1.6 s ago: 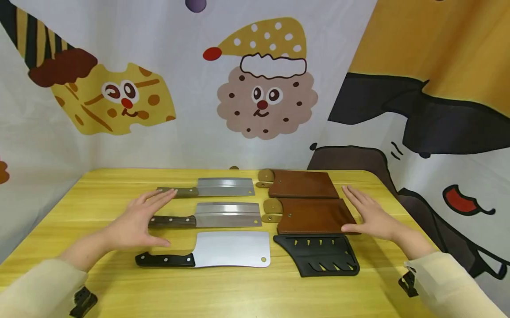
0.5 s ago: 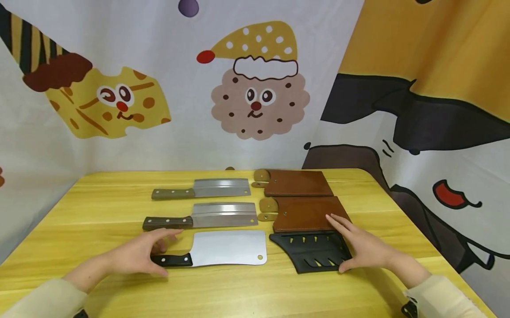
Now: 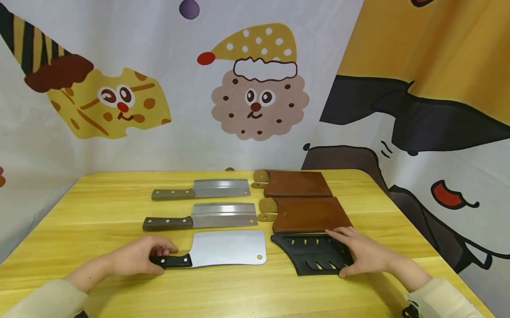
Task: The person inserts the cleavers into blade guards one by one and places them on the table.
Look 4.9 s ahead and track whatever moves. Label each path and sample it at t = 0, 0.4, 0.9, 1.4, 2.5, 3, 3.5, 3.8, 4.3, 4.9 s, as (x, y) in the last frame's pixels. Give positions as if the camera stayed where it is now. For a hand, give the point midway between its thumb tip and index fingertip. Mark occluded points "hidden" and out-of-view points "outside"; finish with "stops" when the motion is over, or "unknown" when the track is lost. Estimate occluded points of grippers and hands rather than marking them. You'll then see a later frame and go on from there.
black-handled cleaver: (203, 251) (200, 249) (197, 235) (197, 224) (198, 225) (201, 229) (203, 229) (209, 236) (220, 233) (228, 236)
black plastic blade guard: (315, 254) (315, 259) (315, 237) (313, 223) (310, 225) (309, 226) (309, 227) (303, 233) (299, 232) (290, 236)
left hand: (174, 264) (169, 264) (164, 250) (164, 238) (165, 239) (167, 242) (169, 244) (176, 247) (188, 246) (198, 249)
right hand: (332, 255) (334, 262) (331, 240) (329, 227) (326, 228) (326, 228) (325, 230) (320, 234) (316, 233) (306, 236)

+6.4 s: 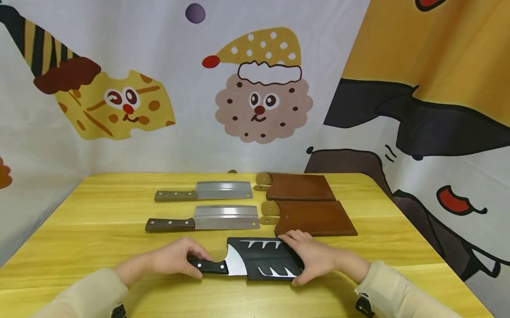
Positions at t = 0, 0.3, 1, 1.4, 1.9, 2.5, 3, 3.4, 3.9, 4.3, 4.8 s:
left hand: (209, 273) (206, 274) (206, 241) (186, 217) (176, 221) (177, 227) (177, 228) (174, 225) (174, 219) (178, 219) (179, 218)
right hand: (286, 260) (284, 261) (291, 237) (310, 214) (315, 219) (316, 222) (316, 223) (317, 222) (318, 219) (316, 221) (312, 219)

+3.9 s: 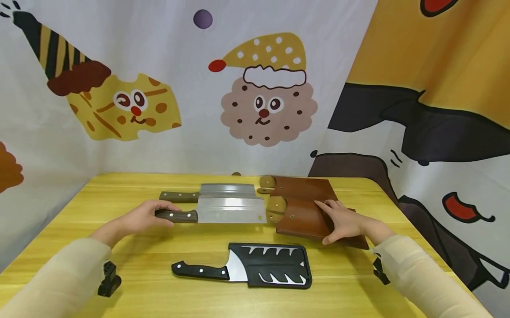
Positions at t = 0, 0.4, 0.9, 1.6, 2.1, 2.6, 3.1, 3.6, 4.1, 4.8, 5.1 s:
cleaver with dark brown wooden handle: (206, 213) (210, 215) (211, 215) (218, 215) (229, 212) (238, 212) (242, 212) (244, 211) (242, 212) (232, 218) (230, 221)
brown leather blade sheath: (313, 221) (311, 223) (307, 222) (303, 220) (297, 217) (292, 216) (287, 215) (282, 215) (281, 216) (271, 220) (268, 223)
left hand: (178, 219) (182, 219) (183, 218) (190, 218) (203, 216) (212, 215) (219, 214) (224, 215) (227, 216) (230, 219) (230, 223)
right hand: (321, 222) (319, 224) (315, 223) (309, 220) (303, 216) unknown

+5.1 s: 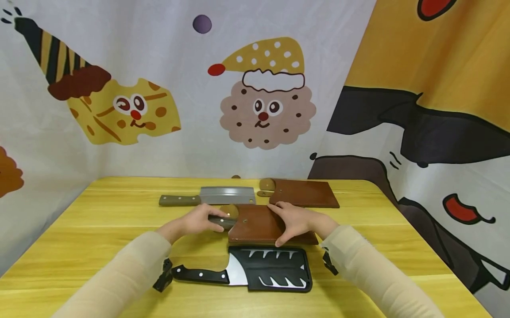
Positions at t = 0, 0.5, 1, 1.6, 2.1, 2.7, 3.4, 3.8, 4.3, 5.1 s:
brown leather blade sheath: (301, 193) (301, 193) (301, 193) (301, 193) (295, 189) (295, 191) (294, 192) (297, 191) (292, 194) (288, 195)
left hand: (230, 226) (223, 229) (215, 207) (200, 192) (195, 195) (188, 202) (187, 201) (185, 199) (185, 196) (192, 197)
right hand: (273, 224) (269, 228) (276, 211) (298, 189) (304, 191) (305, 197) (304, 199) (307, 197) (302, 198) (295, 197)

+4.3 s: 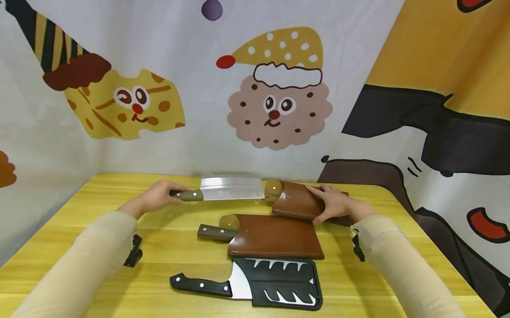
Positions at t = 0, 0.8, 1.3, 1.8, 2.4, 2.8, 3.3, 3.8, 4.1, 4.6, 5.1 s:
cleaver with olive wooden handle: (210, 191) (218, 193) (223, 194) (230, 195) (239, 198) (242, 199) (241, 198) (241, 198) (235, 200) (231, 198) (228, 200)
brown leather blade sheath: (305, 202) (300, 203) (298, 201) (295, 201) (291, 200) (286, 201) (279, 200) (278, 200) (273, 200) (268, 200) (262, 202)
left hand: (188, 197) (195, 199) (200, 199) (207, 200) (216, 204) (220, 203) (225, 203) (228, 204) (231, 202) (233, 200) (229, 202)
right hand: (312, 204) (306, 203) (304, 202) (301, 201) (294, 201) (289, 201) (282, 200) (280, 200) (275, 200) (271, 199) (266, 202)

